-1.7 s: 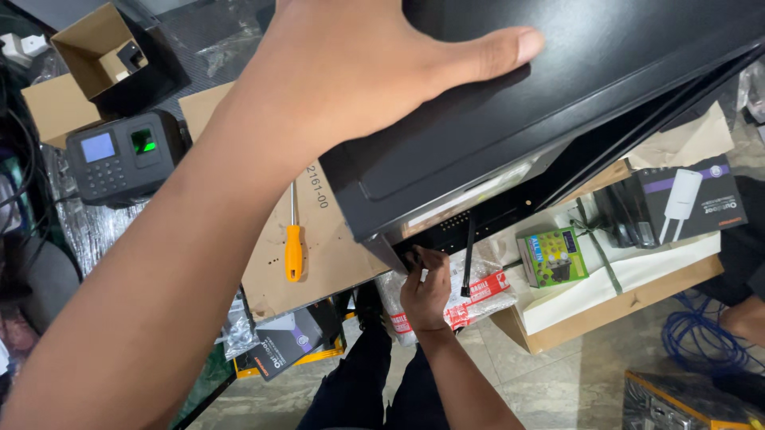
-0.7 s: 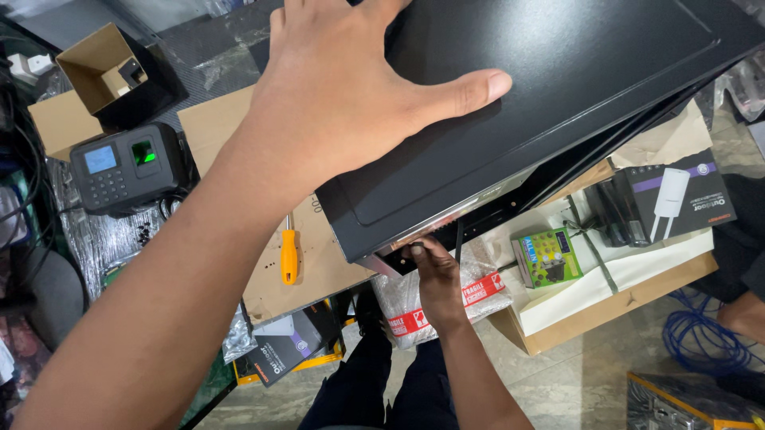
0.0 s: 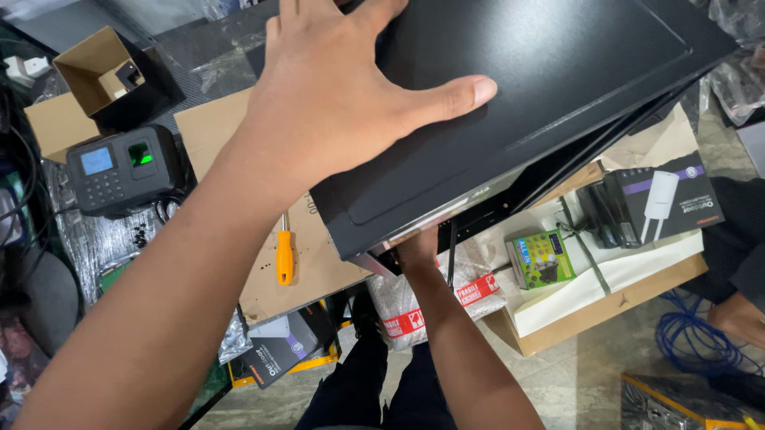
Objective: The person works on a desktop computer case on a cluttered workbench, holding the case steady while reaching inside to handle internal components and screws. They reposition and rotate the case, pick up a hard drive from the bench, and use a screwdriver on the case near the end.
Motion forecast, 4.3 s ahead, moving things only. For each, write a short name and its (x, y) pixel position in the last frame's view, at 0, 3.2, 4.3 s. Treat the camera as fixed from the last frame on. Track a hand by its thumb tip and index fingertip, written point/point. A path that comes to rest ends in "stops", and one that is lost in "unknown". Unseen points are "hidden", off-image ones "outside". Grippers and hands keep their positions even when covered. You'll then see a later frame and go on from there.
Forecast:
black desktop computer case: (496, 125) hidden (512, 112)

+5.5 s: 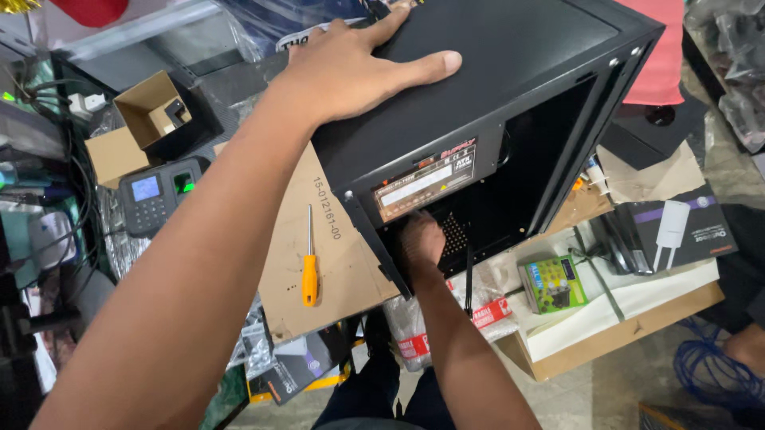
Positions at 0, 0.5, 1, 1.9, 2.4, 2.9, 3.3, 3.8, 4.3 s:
black desktop computer case: (478, 134) (467, 115) (473, 140) (603, 243) (594, 247) (568, 223) (561, 214) (576, 232) (592, 256)
black cable bundle: (469, 277) (469, 277) (469, 277) (510, 292) (538, 317) (490, 227) (498, 256) (510, 297) (525, 347)
left hand: (444, 72)/(398, 7) (435, 50)/outside (468, 83)/(416, 8) (676, 283)/(608, 147) (687, 260)/(564, 180) (647, 248)/(521, 157) (627, 248)/(512, 159) (651, 280)/(545, 188) (667, 309)/(577, 227)
right hand: (414, 213)/(411, 216) (410, 205)/(411, 208) (416, 211)/(411, 212) (542, 327)/(526, 312) (578, 342)/(574, 332) (502, 272)/(493, 235) (483, 260)/(483, 226) (493, 260)/(499, 222) (544, 377)/(538, 361)

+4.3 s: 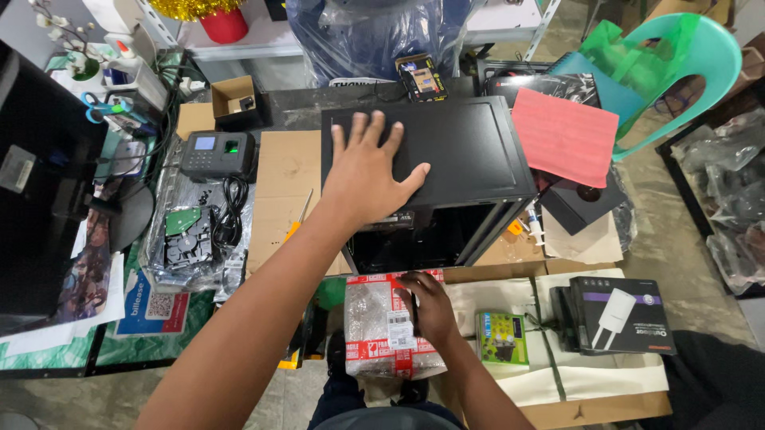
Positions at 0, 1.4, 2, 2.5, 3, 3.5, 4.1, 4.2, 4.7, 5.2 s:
black desktop computer case: (424, 177) (427, 193) stops
black cable bundle: (411, 299) (461, 286) (454, 277) stops
left hand: (422, 169)/(394, 127) (466, 301)/(463, 295) (455, 293)/(455, 291) (448, 287)/(447, 285) (448, 286)/(451, 285) (447, 286)/(450, 283) (448, 289)/(451, 288) (449, 289)/(451, 287) (445, 285)/(447, 285) (449, 290)/(451, 289)
right hand: (401, 289)/(402, 277) (473, 302)/(471, 297) (466, 289)/(462, 284) (463, 283)/(455, 276) (464, 280)/(457, 278) (462, 282)/(458, 277) (463, 285)/(460, 280) stops

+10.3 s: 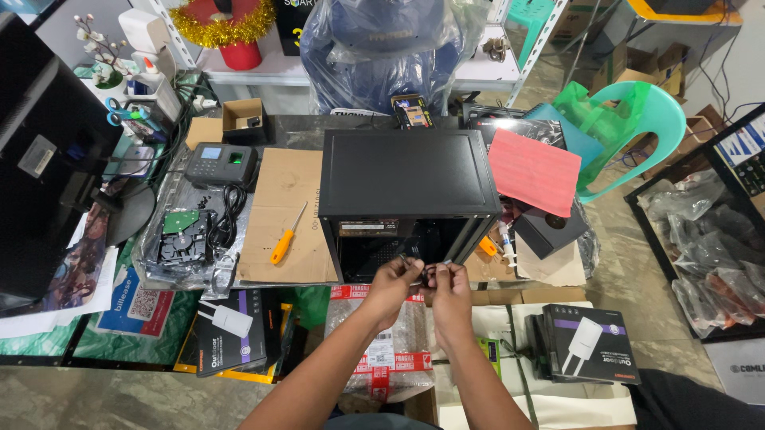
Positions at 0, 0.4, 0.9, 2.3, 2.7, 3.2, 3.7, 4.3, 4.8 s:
left hand: (419, 262)/(422, 267) (424, 262)/(420, 268) (424, 260)/(424, 264) (427, 266)/(426, 262) (428, 261)/(430, 258) (409, 262)/(406, 257) (390, 273)/(389, 266) (391, 278)/(396, 267) (380, 283)/(385, 277)
right hand: (440, 266)/(436, 269) (438, 264)/(438, 260) (439, 264)/(434, 263) (436, 262)/(435, 263) (435, 258)/(435, 253) (426, 264)/(422, 262) (399, 274)/(400, 272) (399, 278)/(401, 278) (389, 289)/(394, 285)

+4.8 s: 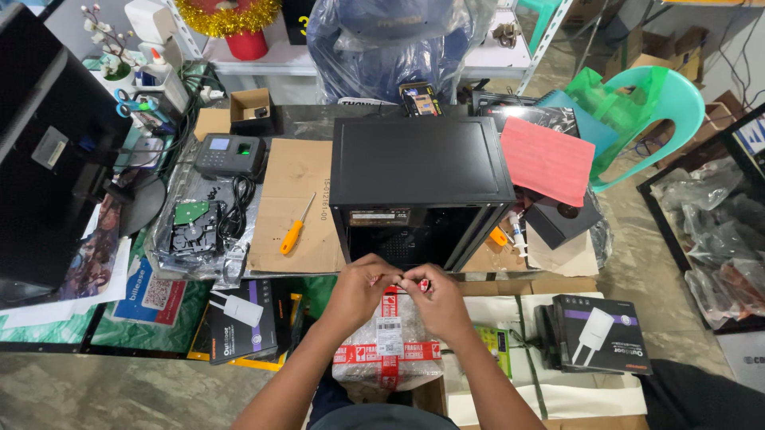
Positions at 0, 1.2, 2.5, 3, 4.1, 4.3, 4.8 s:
black desktop computer case: (420, 186) (420, 186) (400, 123) (397, 112) (407, 111) stops
left hand: (396, 278)/(402, 272) (407, 273)/(409, 266) (422, 95)/(429, 62) (410, 81)/(420, 54) (419, 93)/(428, 60) stops
right hand: (405, 284)/(409, 279) (415, 274)/(416, 273) (404, 195)/(408, 201) (407, 189)/(412, 195) (409, 193)/(416, 202) (407, 190)/(415, 198) (406, 189)/(418, 196)

